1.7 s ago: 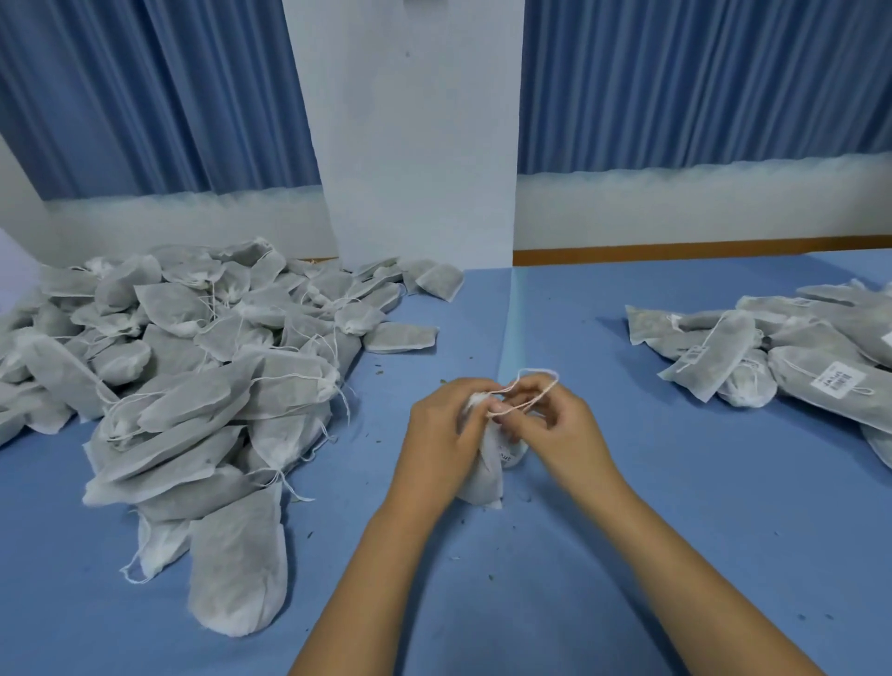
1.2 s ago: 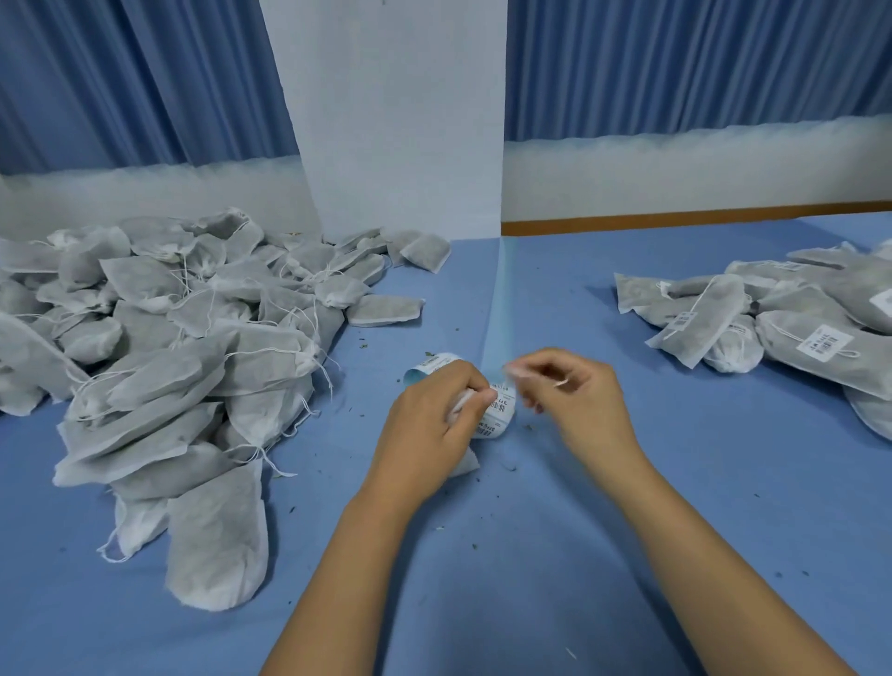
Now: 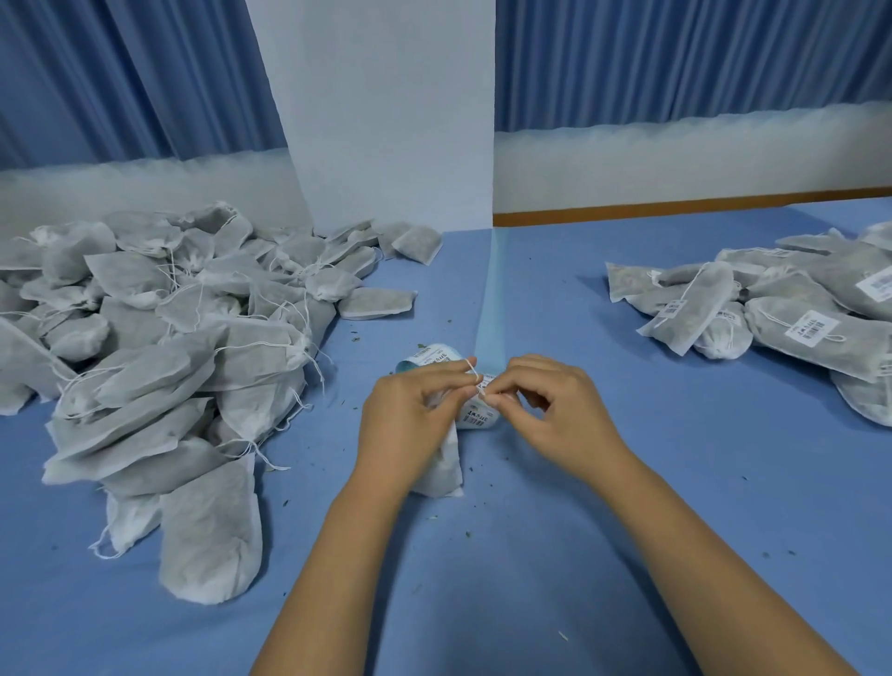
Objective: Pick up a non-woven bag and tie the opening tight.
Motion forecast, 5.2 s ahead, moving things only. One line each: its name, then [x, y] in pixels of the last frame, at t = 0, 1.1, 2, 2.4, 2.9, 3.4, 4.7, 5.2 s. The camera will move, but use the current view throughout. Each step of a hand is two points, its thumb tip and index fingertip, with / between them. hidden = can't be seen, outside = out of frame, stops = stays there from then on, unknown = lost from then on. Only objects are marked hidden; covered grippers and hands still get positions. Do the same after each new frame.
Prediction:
white non-woven drawstring bag: [440, 453] [448, 452] [436, 457] [427, 393] [442, 386] [401, 354] [408, 345] [439, 365]
roll of barcode labels: [435, 362] [435, 362] [435, 362] [435, 362] [441, 375] [444, 383] [443, 400] [428, 375]
white barcode sticker: hidden hidden hidden hidden hidden [485, 390] [440, 365] [478, 380]
left hand: [467, 388]/[482, 377] [467, 380]/[482, 388] [463, 385]/[473, 381] [399, 335]/[421, 308] [433, 345]/[430, 331] [412, 375]/[383, 349] [415, 357]/[421, 359] [455, 365]/[466, 369]
right hand: [486, 391]/[487, 401] [474, 382]/[485, 384] [545, 343]/[537, 356] [468, 388]/[465, 400] [474, 389]/[473, 400] [499, 385]/[504, 405] [498, 404]/[519, 393] [494, 372]/[499, 369]

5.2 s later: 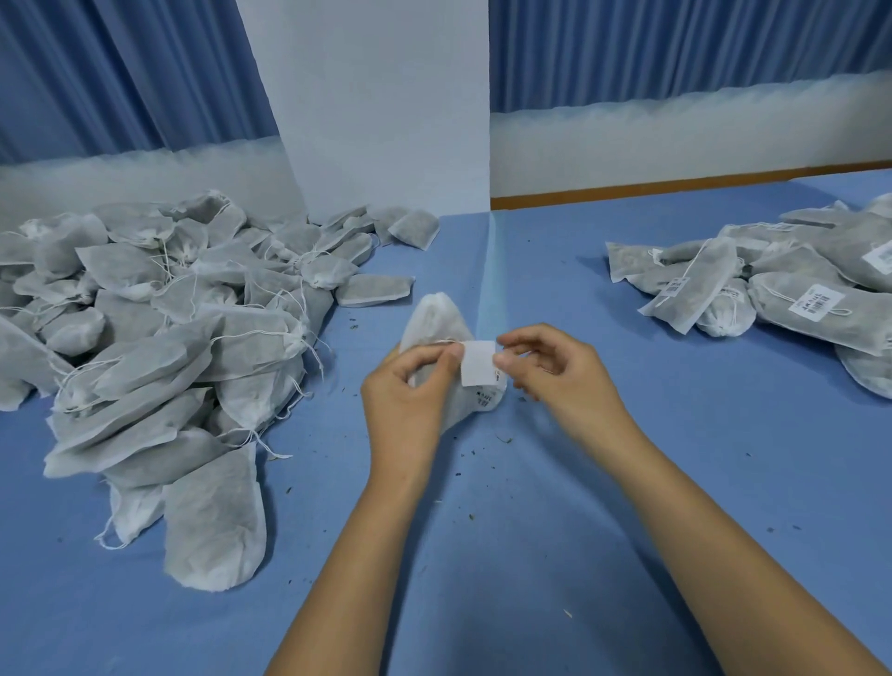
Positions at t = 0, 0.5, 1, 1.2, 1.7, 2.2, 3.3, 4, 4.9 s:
white non-woven drawstring bag: [438, 348] [461, 374] [471, 404] [474, 408] [477, 420] [472, 407] [481, 401] [488, 394] [507, 395]
white barcode sticker: [478, 362] [534, 328] [487, 378] [489, 388] [502, 387] [499, 379] [474, 381] [473, 369] [496, 373]
left hand: [454, 349]/[465, 351] [461, 346]/[468, 341] [493, 377]/[496, 350] [497, 390]/[507, 362] [485, 384]/[510, 356] [482, 371]/[484, 342] [454, 366]/[457, 335] [451, 359]/[449, 325] [492, 376]/[485, 366]
right hand: [494, 354]/[499, 351] [545, 325]/[551, 325] [502, 383]/[497, 375] [502, 394]/[497, 384] [510, 393]/[500, 392] [504, 367]/[503, 358] [498, 383]/[499, 366] [515, 362]/[513, 362] [502, 361]/[507, 368]

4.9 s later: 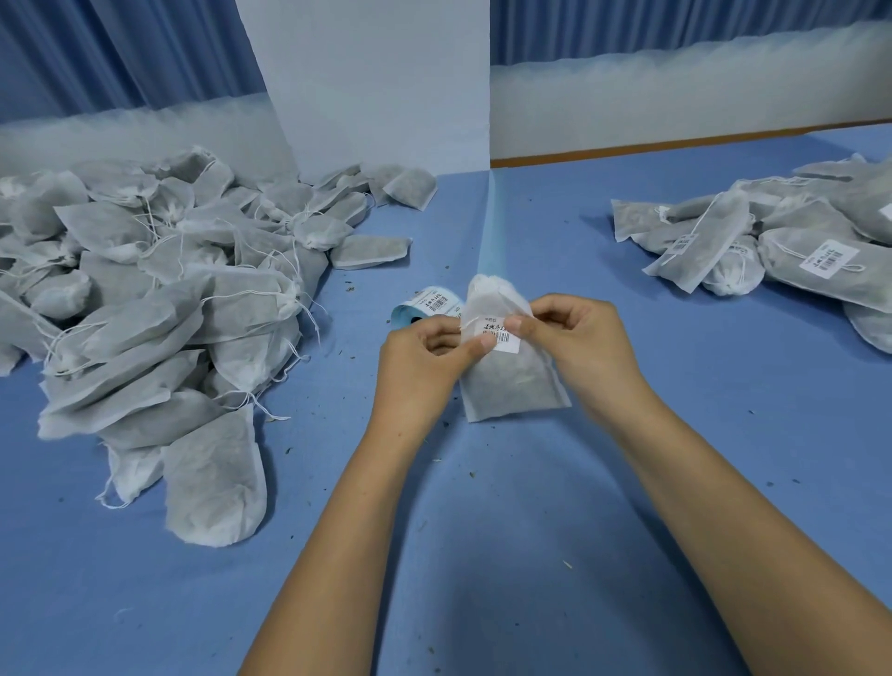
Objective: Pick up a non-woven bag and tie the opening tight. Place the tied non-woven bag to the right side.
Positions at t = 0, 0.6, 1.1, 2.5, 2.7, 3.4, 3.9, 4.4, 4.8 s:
white non-woven drawstring bag: [507, 357] [616, 369] [839, 199] stops
roll of barcode labels: [428, 309] [428, 309] [428, 309] [505, 366] [506, 366] [507, 351] [461, 328] [519, 374] [516, 358]
white barcode sticker: [496, 334] [622, 337] [868, 186] stops
left hand: [493, 334]/[485, 324] [631, 331]/[634, 343] [770, 285]/[755, 250] [511, 356]/[503, 357] [507, 385]/[507, 352] [505, 326]/[523, 342] [443, 304]/[463, 311] [522, 346]/[529, 354] [517, 345]/[520, 354]
right hand: [503, 319]/[508, 326] [660, 381]/[646, 378] [855, 294]/[857, 278] [516, 300]/[509, 289] [521, 315]/[510, 311] [542, 290]/[534, 296] [510, 307]/[510, 313] [533, 304]/[544, 306] [516, 307]/[535, 319]

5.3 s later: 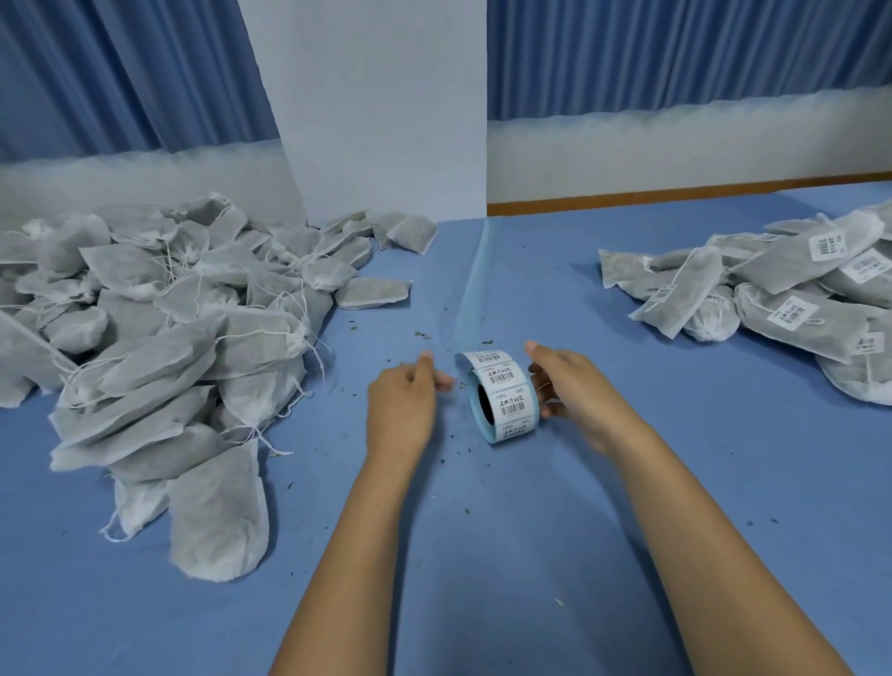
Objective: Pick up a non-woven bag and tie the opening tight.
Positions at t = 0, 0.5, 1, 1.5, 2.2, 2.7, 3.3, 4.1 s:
white non-woven drawstring bag: [259, 344] [257, 340] [352, 341] [411, 389] [417, 367] [419, 383] [402, 414] [403, 403]
roll of barcode labels: [503, 400] [496, 393] [490, 392] [470, 396] stops
left hand: [421, 351]/[454, 380] [302, 377]/[302, 348] [376, 324]/[360, 329] [407, 326]/[402, 316] [422, 330]/[429, 328] [406, 347]/[429, 322] [417, 323]/[435, 324] [426, 330]/[429, 327]
right hand: [527, 341]/[528, 373] [520, 343]/[520, 373] [515, 337]/[513, 364] [406, 362]/[413, 322] [455, 352]/[429, 318] [451, 346]/[446, 344] [475, 326]/[469, 328] [439, 349]/[434, 355]

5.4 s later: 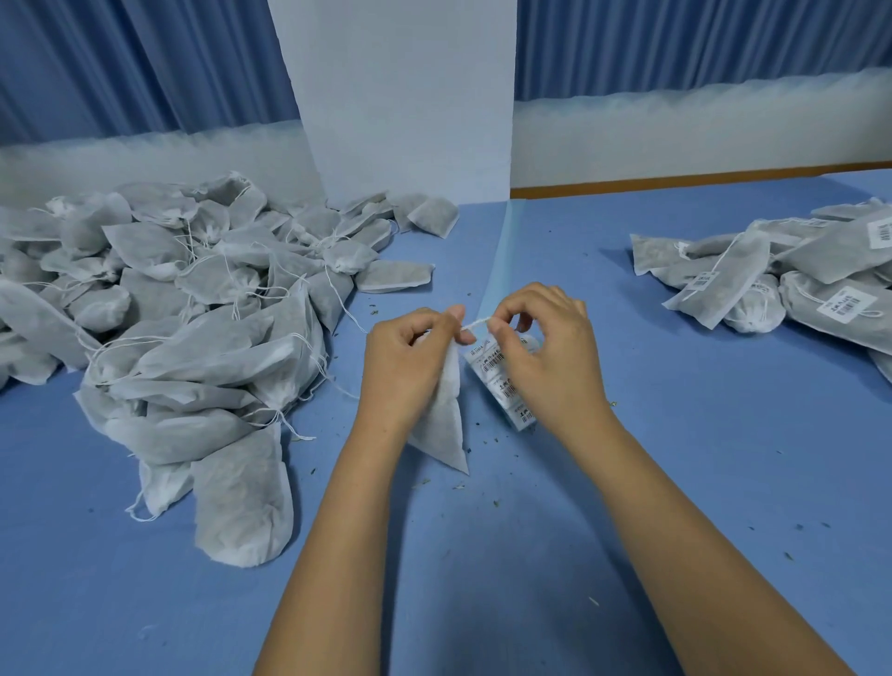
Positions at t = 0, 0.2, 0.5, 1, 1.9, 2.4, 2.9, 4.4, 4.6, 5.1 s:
white non-woven drawstring bag: [442, 407] [427, 400] [423, 381] [396, 367] [464, 359] [467, 354] [451, 315] [465, 322] [460, 321] [395, 335]
roll of barcode labels: [507, 383] [507, 383] [507, 383] [507, 383] [530, 399] [534, 402] [524, 400] [461, 430] [460, 428] [459, 418]
white barcode sticker: hidden hidden hidden hidden [501, 353] [507, 338] [513, 330] [487, 353] [481, 357] [419, 302]
left hand: [454, 306]/[466, 346] [403, 291]/[384, 345] [404, 310]/[386, 324] [360, 304]/[355, 283] [454, 349]/[476, 345] [491, 347]/[487, 335] [477, 344]/[476, 317] [487, 357]/[481, 345] [482, 352]/[478, 352] [386, 306]/[397, 298]
right hand: [491, 319]/[497, 332] [510, 311]/[510, 318] [488, 323]/[489, 332] [426, 364]/[432, 372] [514, 356]/[509, 354] [498, 354]/[485, 351] [502, 345]/[502, 347] [493, 359]/[489, 351] [488, 358]/[484, 357] [523, 370]/[531, 365]

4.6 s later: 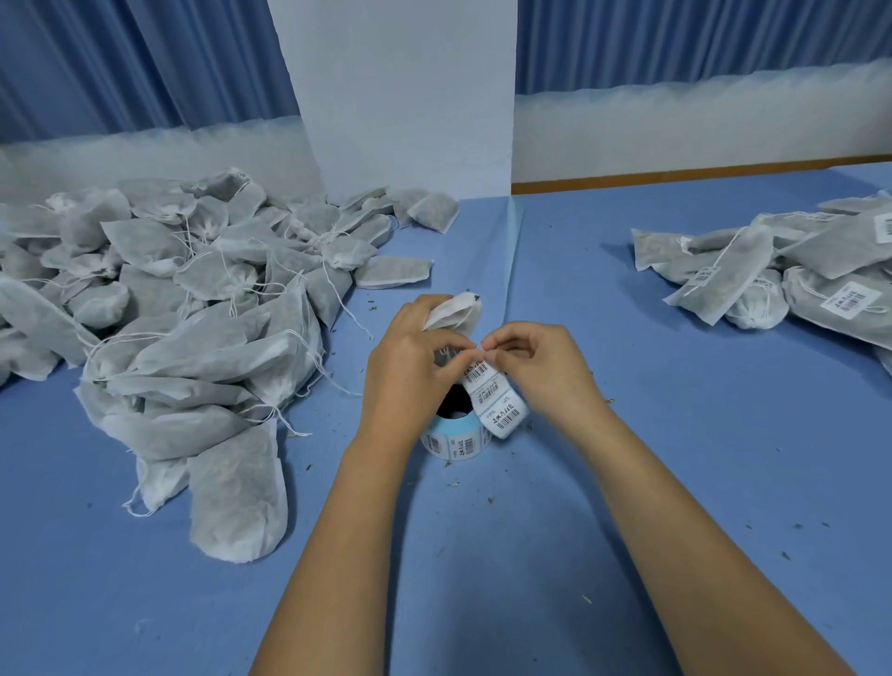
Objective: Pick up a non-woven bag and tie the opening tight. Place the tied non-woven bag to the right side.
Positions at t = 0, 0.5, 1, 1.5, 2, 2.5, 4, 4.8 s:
white non-woven drawstring bag: [454, 318] [387, 331] [457, 312] [452, 330] [469, 325] [476, 333] outside hidden
white non-woven drawstring bag: [290, 344] [290, 344] [290, 344] [290, 344] [290, 344] [290, 344] [290, 344] [282, 319]
white barcode sticker: [475, 354] [411, 298] [494, 324] [490, 306] [479, 331] [479, 322] outside hidden
left hand: [478, 349]/[474, 348] [381, 302]/[392, 294] [485, 326]/[484, 323] [456, 322]/[468, 282] [479, 360]/[506, 296] [477, 319]/[479, 280] [842, 338]/[860, 335] [277, 377]/[280, 331]
right hand: [484, 354]/[480, 354] [520, 367]/[528, 362] [493, 307]/[487, 343] [494, 302]/[496, 330] [477, 326]/[505, 349] [484, 315]/[493, 314] [831, 350]/[844, 341] [339, 391]/[337, 350]

